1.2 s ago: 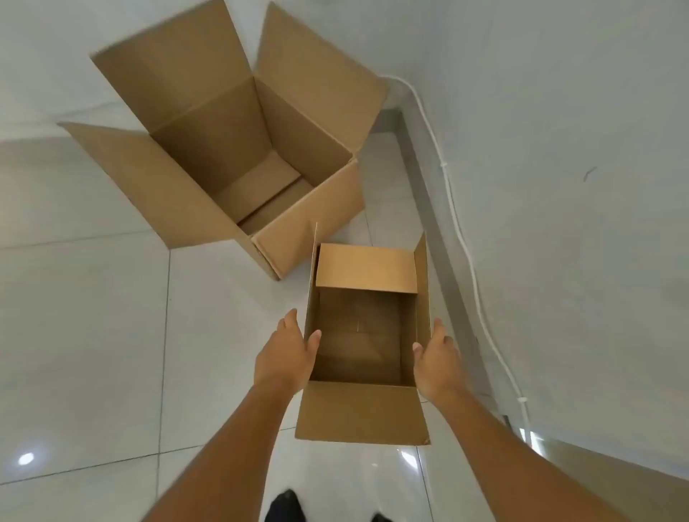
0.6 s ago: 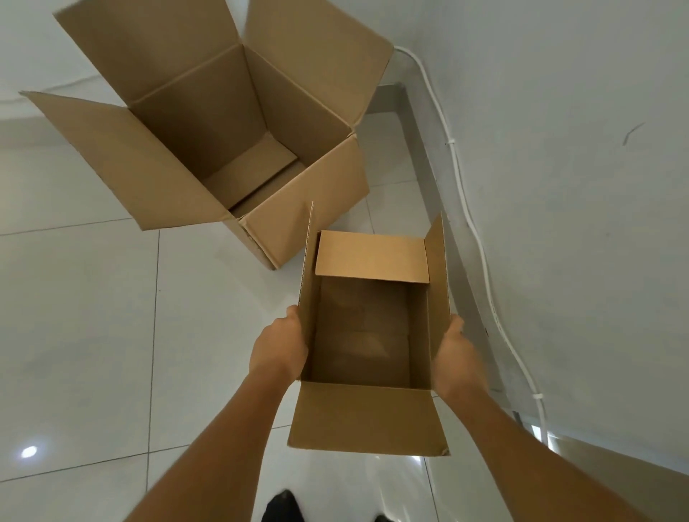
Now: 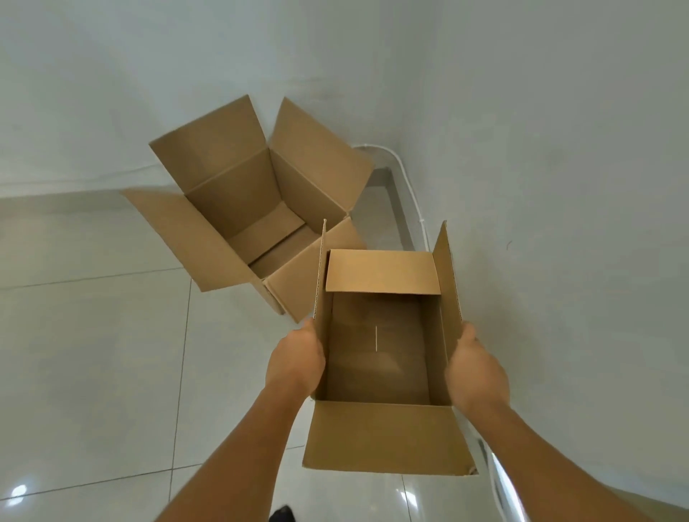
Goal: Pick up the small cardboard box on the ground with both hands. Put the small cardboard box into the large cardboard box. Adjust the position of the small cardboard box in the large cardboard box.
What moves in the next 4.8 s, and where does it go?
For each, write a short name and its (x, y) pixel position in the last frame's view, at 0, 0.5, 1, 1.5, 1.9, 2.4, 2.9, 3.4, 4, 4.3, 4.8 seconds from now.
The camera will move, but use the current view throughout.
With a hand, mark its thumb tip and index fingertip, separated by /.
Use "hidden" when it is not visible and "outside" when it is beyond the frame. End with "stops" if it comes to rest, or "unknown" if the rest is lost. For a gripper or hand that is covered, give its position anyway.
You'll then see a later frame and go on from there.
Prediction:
small open cardboard box: (382, 344) (348, 249) (250, 176) (243, 158) (252, 192) (260, 216) (261, 216) (265, 225) (243, 230) (220, 232) (146, 246)
large open cardboard box: (267, 217) (267, 217) (267, 217) (267, 217) (267, 217) (267, 217) (267, 217) (271, 220) (255, 223) (234, 225) (167, 237)
left hand: (312, 334)/(311, 328) (256, 239)/(254, 235) (174, 174)/(179, 179) (192, 171)/(188, 171) (214, 218)/(205, 216) (240, 235)/(219, 222) (260, 244)/(251, 232) (291, 269)/(287, 265) (238, 286)/(247, 277) (202, 290)/(216, 282) (115, 306)/(133, 299)
right hand: (464, 361)/(468, 326) (452, 243)/(451, 208) (337, 161)/(334, 140) (303, 136)/(297, 121) (300, 171)/(294, 162) (305, 207)/(293, 186) (317, 214)/(300, 199) (324, 244)/(312, 232) (289, 260)/(280, 254) (263, 268)/(255, 260) (187, 286)/(182, 279)

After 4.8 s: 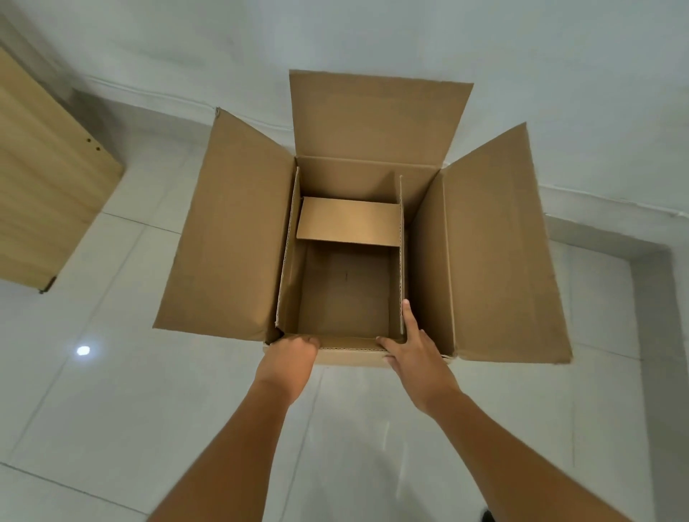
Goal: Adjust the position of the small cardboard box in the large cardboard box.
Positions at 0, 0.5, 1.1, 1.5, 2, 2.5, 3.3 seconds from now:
small open cardboard box: (347, 272) (257, 249) (161, 211) (125, 204) (76, 201) (70, 191) (75, 139)
large open cardboard box: (365, 258) (230, 230) (95, 173) (31, 160) outside outside outside
left hand: (290, 354)/(309, 344) (207, 318)/(219, 316) (105, 274)/(119, 274) (68, 266)/(83, 266) (17, 263)/(30, 263) (7, 241)/(15, 245) (22, 180)/(31, 183)
right hand: (386, 355)/(378, 338) (307, 331)/(294, 314) (193, 294)/(182, 276) (158, 292)/(145, 274) (88, 282)/(84, 268) (107, 289)/(99, 253) (112, 229)/(102, 191)

